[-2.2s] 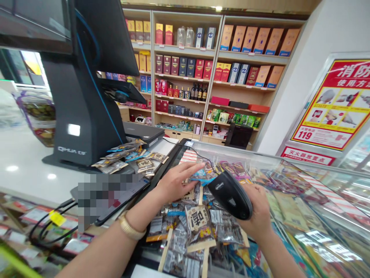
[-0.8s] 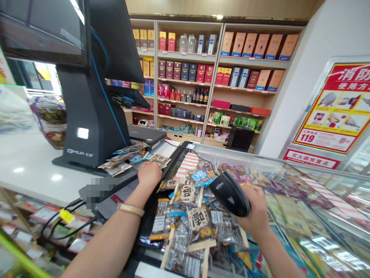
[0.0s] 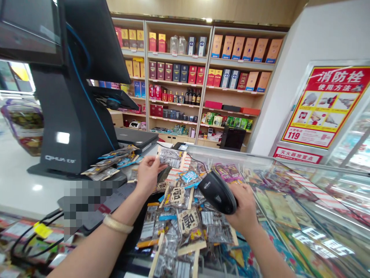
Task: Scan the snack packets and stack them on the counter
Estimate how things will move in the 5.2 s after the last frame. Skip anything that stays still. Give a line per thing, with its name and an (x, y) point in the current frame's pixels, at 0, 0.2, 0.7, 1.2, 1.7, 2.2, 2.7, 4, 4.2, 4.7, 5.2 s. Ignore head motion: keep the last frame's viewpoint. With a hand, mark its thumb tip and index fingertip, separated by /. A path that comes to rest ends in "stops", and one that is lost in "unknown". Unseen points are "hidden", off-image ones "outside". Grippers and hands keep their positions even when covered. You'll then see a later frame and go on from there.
black barcode scanner: (217, 192) (216, 195) (209, 199) (238, 191) (228, 192) (226, 193) (212, 198) (219, 194) (218, 193) (216, 194) (211, 194)
beige-edged snack packet: (172, 158) (177, 159) (187, 165) (198, 180) (197, 180) (197, 180) (197, 180) hidden hidden hidden hidden
beige-edged snack packet: (131, 173) (131, 173) (131, 173) (131, 173) (136, 170) (141, 164) (183, 166) (188, 177) stops
beige-edged snack packet: (149, 163) (149, 163) (149, 163) (149, 163) (149, 163) (149, 163) (149, 163) (148, 160) (149, 161) (152, 162) (167, 153)
left hand: (162, 157)/(157, 161) (169, 159)/(163, 164) (179, 168)/(174, 172) (184, 187)/(193, 183) (151, 176)/(146, 170) (154, 168)/(149, 150) (181, 176)/(179, 157) (160, 166)/(161, 158) (157, 168)/(161, 160) (155, 166)/(158, 163) (163, 146)/(169, 145)
right hand: (224, 200)/(220, 192) (222, 202)/(218, 195) (218, 205)/(213, 197) (234, 199)/(236, 191) (231, 198)/(229, 192) (229, 199)/(227, 193) (221, 203)/(217, 195) (225, 200)/(222, 193) (224, 199)/(221, 192) (224, 199)/(220, 191) (220, 201)/(216, 192)

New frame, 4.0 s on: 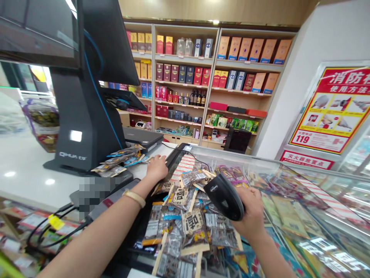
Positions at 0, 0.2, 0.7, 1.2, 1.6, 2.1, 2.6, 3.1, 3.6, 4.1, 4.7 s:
black barcode scanner: (224, 196) (223, 196) (221, 196) (216, 197) (216, 199) (217, 202) (239, 190) (233, 192) (231, 192) (230, 195) (222, 193)
beige-edged snack packet: (154, 160) (155, 160) (157, 162) (173, 154) (191, 163) (194, 167) (203, 181) (201, 186) stops
beige-edged snack packet: hidden hidden hidden hidden hidden hidden hidden hidden (134, 150) (151, 138) (186, 157)
left hand: (165, 166)/(166, 158) (162, 167)/(166, 160) (160, 165)/(163, 163) (170, 146)/(175, 146) (180, 150)/(187, 148) (197, 175)/(194, 152) (195, 188)/(206, 172) (188, 188)/(192, 166) (136, 155)/(139, 154) (151, 150)/(149, 137) (185, 172)/(175, 151)
right hand: (231, 203)/(227, 196) (230, 202)/(226, 194) (229, 202)/(225, 193) (225, 204)/(221, 194) (224, 205)/(220, 196) (225, 207)/(222, 204) (239, 200)/(238, 196) (236, 199)/(235, 194) (236, 200)/(233, 194) (236, 201)/(232, 195) (227, 201)/(225, 194)

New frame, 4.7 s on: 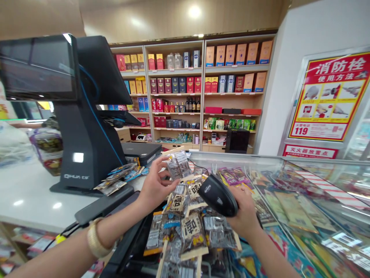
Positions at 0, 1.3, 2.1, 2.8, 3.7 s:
black barcode scanner: (218, 195) (226, 196) (224, 196) (217, 201) (237, 178)
beige-edged snack packet: (178, 164) (196, 191) stops
orange-edged snack packet: hidden hidden hidden (161, 158) (211, 209)
left hand: (180, 179)/(169, 160) (135, 164)/(137, 161) (135, 162)/(137, 164) (149, 153)/(147, 153) (201, 191)/(199, 193)
right hand: (223, 203)/(220, 196) (231, 202)/(227, 195) (229, 202)/(225, 194) (222, 207)/(218, 200) (236, 189)/(237, 185)

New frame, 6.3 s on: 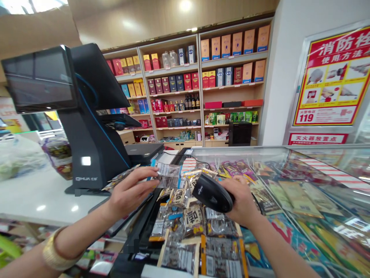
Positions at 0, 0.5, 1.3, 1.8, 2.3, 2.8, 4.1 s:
black barcode scanner: (213, 193) (214, 191) (221, 178) (224, 179) (225, 181) (224, 182) (222, 182)
blue-edged snack packet: (168, 175) (174, 183) (235, 254) (229, 256) (219, 254) stops
beige-edged snack packet: hidden hidden hidden hidden hidden (124, 169) (201, 224)
left hand: (152, 185)/(158, 187) (156, 190)/(162, 194) outside/(234, 261) outside/(236, 267) (138, 183)/(140, 176) (120, 171)/(119, 174) (187, 238)/(191, 219)
right hand: (221, 198)/(215, 191) (221, 197)/(216, 190) (228, 190)/(225, 180) (229, 189)/(227, 181) (231, 190)/(228, 184) (231, 191)/(226, 185) (227, 193)/(223, 185)

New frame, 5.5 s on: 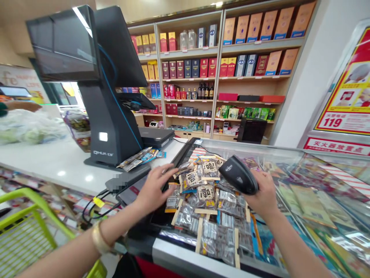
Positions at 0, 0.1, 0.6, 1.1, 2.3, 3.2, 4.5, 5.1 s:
black barcode scanner: (238, 175) (238, 176) (238, 176) (229, 183) (231, 178) (231, 180) (222, 186) (235, 175)
beige-edged snack packet: (131, 164) (131, 163) (132, 161) (163, 161) (221, 211) (217, 217) stops
beige-edged snack packet: hidden hidden hidden hidden (133, 163) (133, 165) (187, 178) (215, 195)
left hand: (171, 184)/(176, 171) (153, 166)/(153, 156) (129, 160)/(126, 164) (151, 167)/(157, 166) (207, 222)/(212, 217) (125, 168)/(138, 158) (179, 186)/(190, 168) (208, 205)/(213, 179)
right hand: (243, 184)/(241, 179) (243, 185)/(241, 179) (243, 185)/(240, 178) (237, 191)/(230, 183) (238, 187)/(234, 181) (238, 188)/(233, 181) (233, 194)/(226, 184) (241, 185)/(238, 177)

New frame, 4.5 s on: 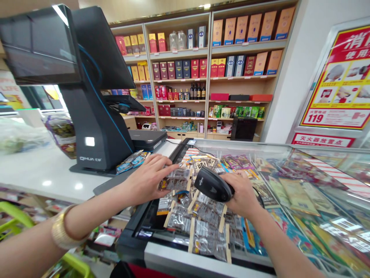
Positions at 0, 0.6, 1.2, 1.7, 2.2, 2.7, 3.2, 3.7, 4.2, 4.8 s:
black barcode scanner: (213, 185) (225, 173) (226, 175) (225, 176) (223, 178) (213, 190) (217, 183) (211, 187) (227, 173) (228, 170)
beige-edged snack packet: (176, 179) (206, 194) (208, 205) stops
beige-edged snack packet: hidden hidden (137, 156) (137, 148) (158, 159) (179, 175) (171, 175) (179, 179) (190, 182) (206, 189)
left hand: (170, 188)/(180, 169) (200, 205)/(205, 179) (140, 162)/(140, 160) (133, 157)/(137, 153) (149, 166)/(153, 168) (172, 175)/(174, 178) (168, 171)/(172, 169) (175, 178)/(176, 172) (187, 177)/(186, 172) (176, 171)/(177, 164)
right hand: (223, 192)/(216, 183) (232, 183)/(228, 175) (231, 184)/(227, 176) (232, 183)/(227, 176) (229, 185)/(225, 179) (221, 193)/(215, 185) (224, 189)/(220, 180) (223, 191)/(216, 183) (232, 182)/(229, 174) (234, 180)/(232, 172)

